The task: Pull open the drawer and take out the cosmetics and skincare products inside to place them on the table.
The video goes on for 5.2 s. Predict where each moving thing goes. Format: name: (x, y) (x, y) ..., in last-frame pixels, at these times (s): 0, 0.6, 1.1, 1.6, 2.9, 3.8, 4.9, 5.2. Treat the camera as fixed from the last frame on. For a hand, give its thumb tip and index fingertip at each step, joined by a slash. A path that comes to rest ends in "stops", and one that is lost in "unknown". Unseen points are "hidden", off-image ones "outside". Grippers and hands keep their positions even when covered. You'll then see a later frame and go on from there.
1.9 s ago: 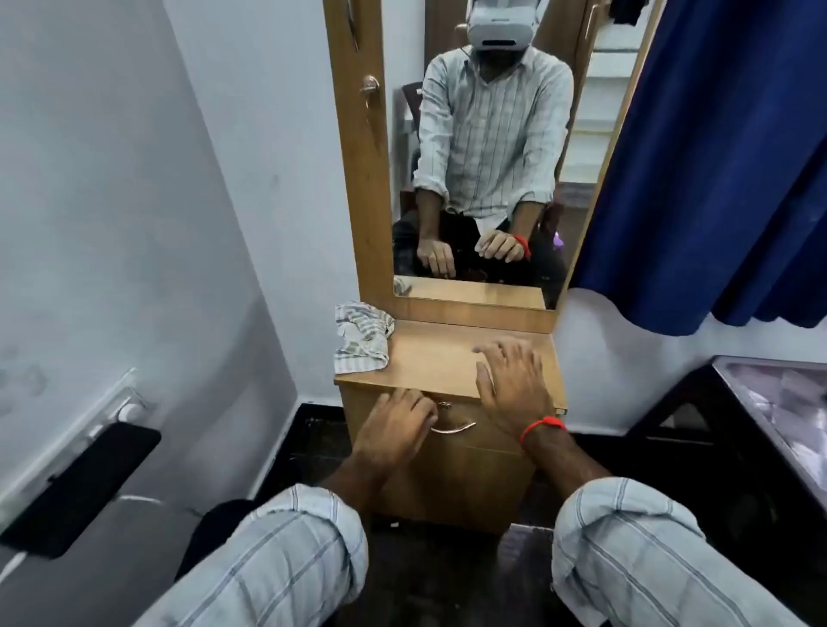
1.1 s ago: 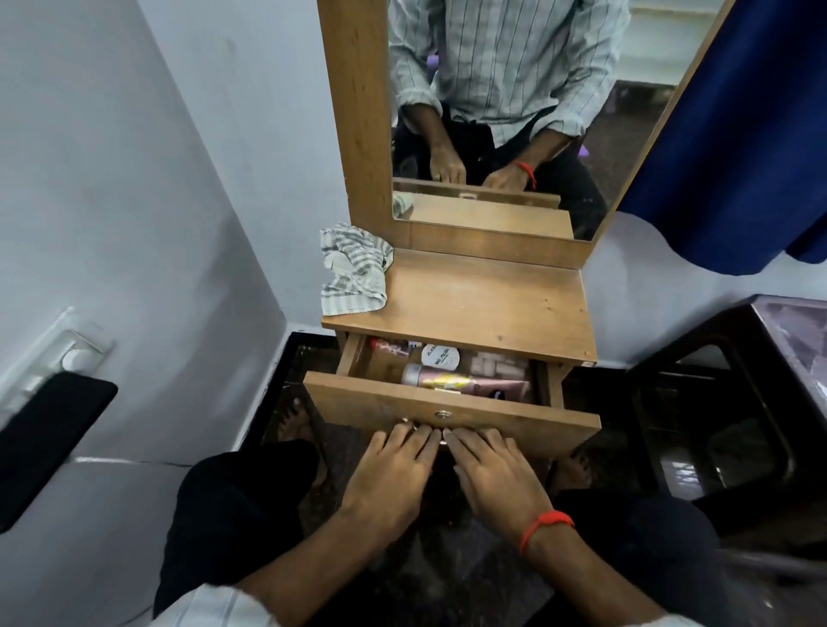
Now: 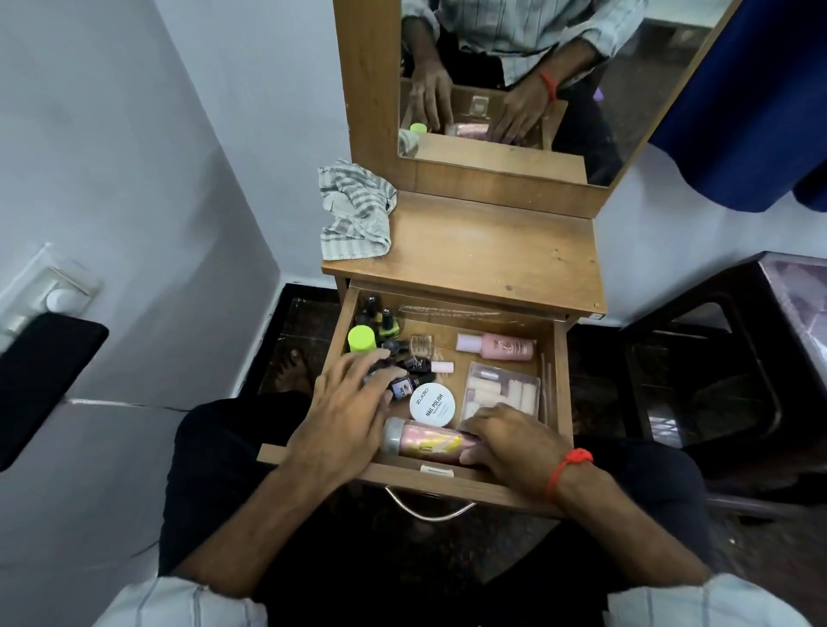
pink tube with white cap: (434, 442) (536, 216) (531, 223) (549, 213) stops
clear plastic box: (501, 392) (501, 392) (501, 392) (501, 416) (548, 271) stops
round white jar: (432, 405) (432, 405) (432, 405) (432, 405) (432, 405) (422, 407) (467, 259) (467, 259)
lime green bottle: (362, 340) (362, 340) (362, 340) (362, 340) (362, 340) (366, 346) (420, 175) (427, 180)
left hand: (385, 395)/(400, 369) (379, 402)/(388, 345) (384, 396)/(395, 356) (402, 390)/(414, 375) (417, 375)/(418, 368) (377, 353)/(362, 316) (429, 176)/(421, 146) (437, 182)/(428, 148)
right hand: (457, 453)/(453, 423) (568, 245)/(573, 218) (553, 249)/(556, 233) (489, 414)/(486, 357) (584, 260)/(604, 256) (406, 428)/(427, 377) (480, 338)/(476, 334) (488, 355)/(485, 329)

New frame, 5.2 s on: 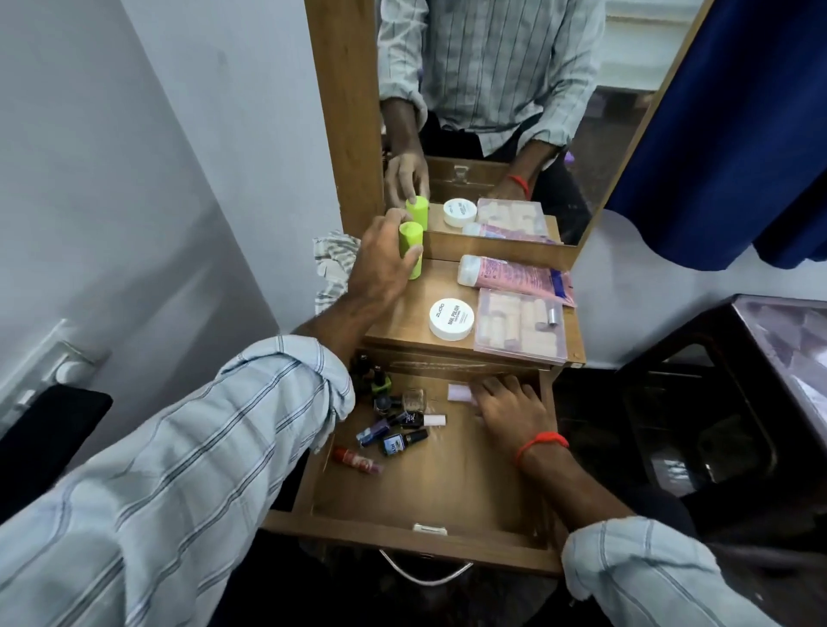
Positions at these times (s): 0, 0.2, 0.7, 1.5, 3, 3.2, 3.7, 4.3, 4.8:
small pink bottle with lilac cap: (470, 394) (465, 397) (444, 264) (419, 279) stops
yellow nail polish with black cap: hidden hidden hidden (358, 379) (393, 283) stops
dark glitter nail polish: (386, 403) (386, 403) (386, 403) (383, 401) (413, 271) stops
green nail polish with black cap: (380, 380) (380, 380) (380, 380) (380, 380) (380, 380) (380, 380) (387, 386) (411, 304) (409, 303)
round brownish nail polish: (362, 370) (362, 370) (362, 370) (362, 370) (362, 370) (362, 370) (359, 391) (369, 313) (389, 302)
left hand: (420, 249)/(411, 220) (388, 256)/(374, 224) (357, 355)/(361, 350) (362, 373)/(358, 356) (396, 268)/(396, 254) (381, 284)/(376, 275) (372, 393)/(380, 370) (380, 312)/(383, 308) (397, 308)/(393, 279)
right hand: (479, 408)/(475, 381) (477, 399)/(472, 380) (450, 268)/(446, 249) (371, 417)/(377, 395) (422, 262)/(422, 252) (410, 333)/(407, 335) (387, 382)/(390, 378) (409, 294)/(412, 290) (422, 284)/(426, 267)

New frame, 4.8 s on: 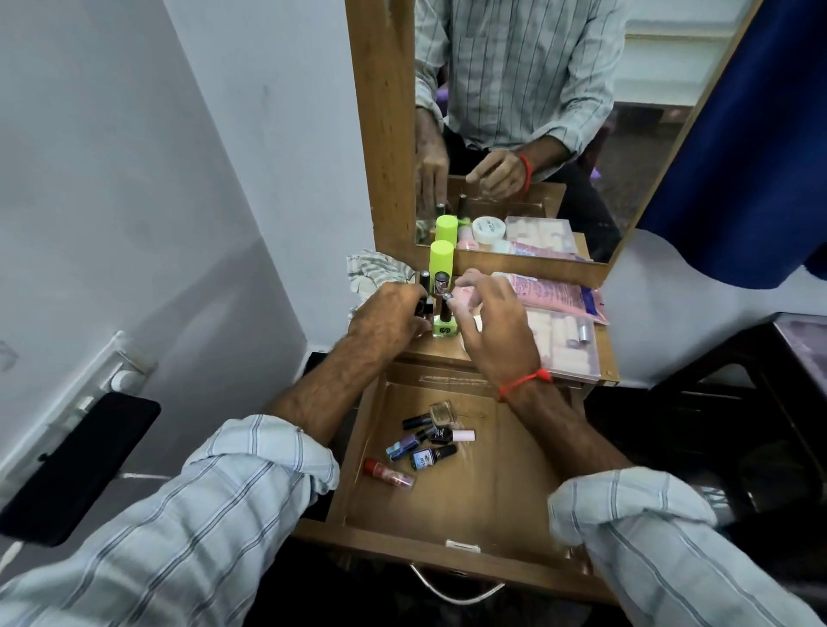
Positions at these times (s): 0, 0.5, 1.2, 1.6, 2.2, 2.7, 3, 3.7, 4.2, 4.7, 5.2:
dark nail polish with white cap: (451, 436) (448, 436) (455, 333) (445, 332) stops
small blue spray bottle: (404, 445) (407, 445) (394, 380) (386, 339) (395, 323) stops
black nail polish with blue label: (430, 456) (430, 456) (430, 456) (430, 456) (430, 456) (453, 520) (500, 403) (482, 299) stops
red and pink lip balm: (388, 473) (388, 473) (388, 473) (388, 473) (388, 473) (395, 485) (405, 476) (427, 383) (464, 305) (459, 275) (460, 273)
clear square nail polish with black cap: (432, 416) (432, 416) (432, 416) (432, 416) (432, 416) (432, 416) (432, 416) (432, 416) (432, 416) (444, 412) (350, 238)
left hand: (428, 324)/(424, 295) (413, 420)/(401, 420) (430, 436)/(437, 399) (388, 328)/(378, 309) (402, 318)/(386, 287) (401, 483)/(397, 459) (412, 472)/(403, 459) (433, 386)/(431, 361) (430, 361)/(437, 369) (436, 417)/(434, 401) (362, 243)/(354, 236)
right hand: (454, 301)/(458, 285) (459, 445)/(453, 425) (455, 329)/(460, 313) (443, 332)/(452, 309) (485, 496)/(475, 481) (475, 510)/(476, 505) (506, 381)/(505, 372) (485, 282)/(487, 266) (487, 308)/(481, 291) (466, 264)/(478, 260) (501, 252)/(496, 248)

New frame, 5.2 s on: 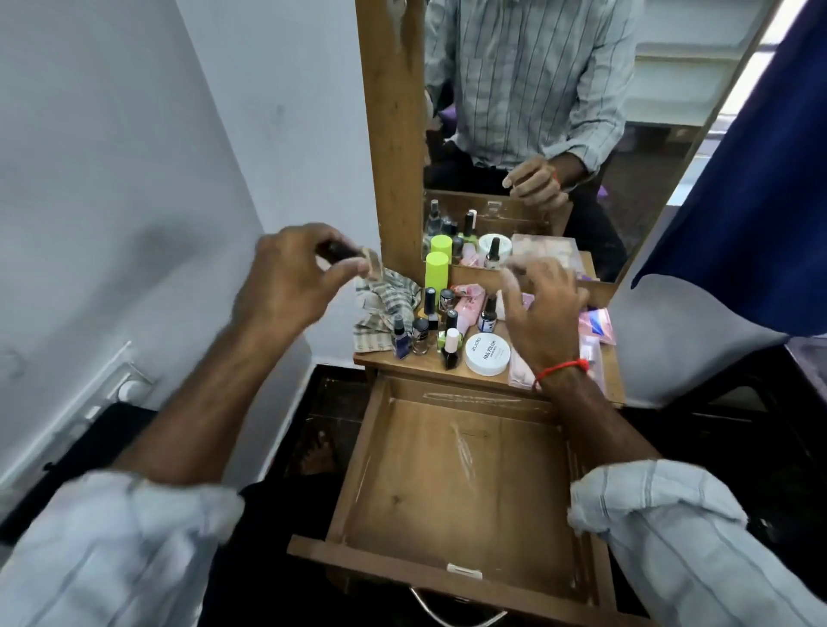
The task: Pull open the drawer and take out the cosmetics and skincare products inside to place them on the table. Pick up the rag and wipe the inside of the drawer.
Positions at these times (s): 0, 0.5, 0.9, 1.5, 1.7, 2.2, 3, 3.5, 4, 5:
striped rag: (384, 310) (384, 310) (384, 310) (387, 298) (363, 271) (418, 445) (472, 462) (475, 480) (464, 487) (472, 422)
clear square nail polish with black cap: (358, 260) (414, 283) (422, 291) stops
left hand: (369, 262)/(362, 255) (418, 296)/(415, 288) (398, 282)/(398, 273) (376, 284)/(363, 280) (347, 263)/(333, 253) (392, 393)/(400, 376) (452, 484)/(453, 433) (479, 499)/(459, 459) (410, 459)/(416, 428) (397, 468)/(399, 422)
right hand: (507, 273)/(502, 269) (508, 409)/(501, 404) (507, 418)/(496, 410) (493, 428)/(482, 421) (489, 431)/(477, 424) (468, 450)/(463, 407) (460, 470)/(453, 424) (469, 494)/(448, 448) (460, 492)/(435, 468) (471, 452)/(468, 416)

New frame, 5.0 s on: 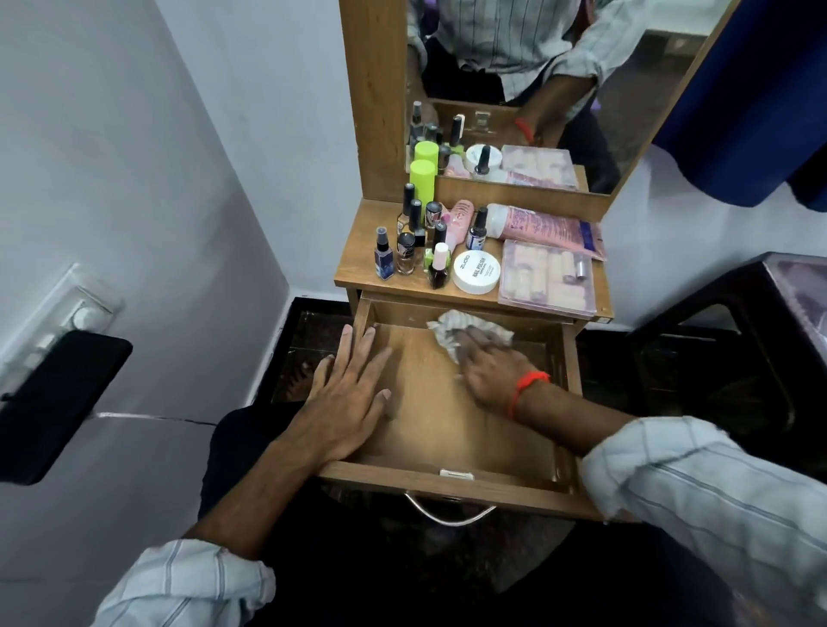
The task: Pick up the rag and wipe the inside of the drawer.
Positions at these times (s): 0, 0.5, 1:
striped rag: (465, 334) (457, 343) (455, 361)
left hand: (386, 387)/(386, 344) (380, 392)/(373, 333) (346, 376)/(349, 325)
right hand: (459, 370)/(455, 336) (466, 357)/(453, 344) (452, 387)/(447, 341)

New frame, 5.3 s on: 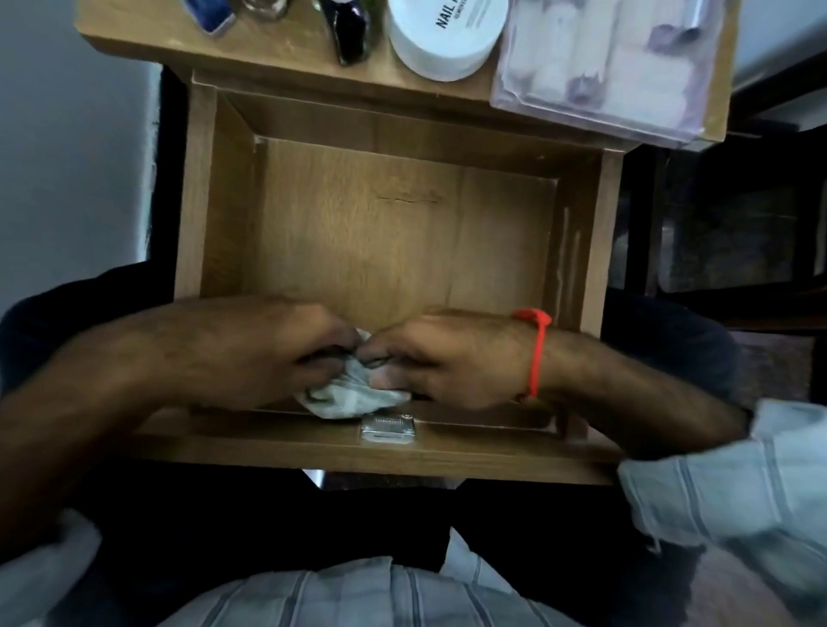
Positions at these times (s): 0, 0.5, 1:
striped rag: (351, 385) (408, 405) (482, 432)

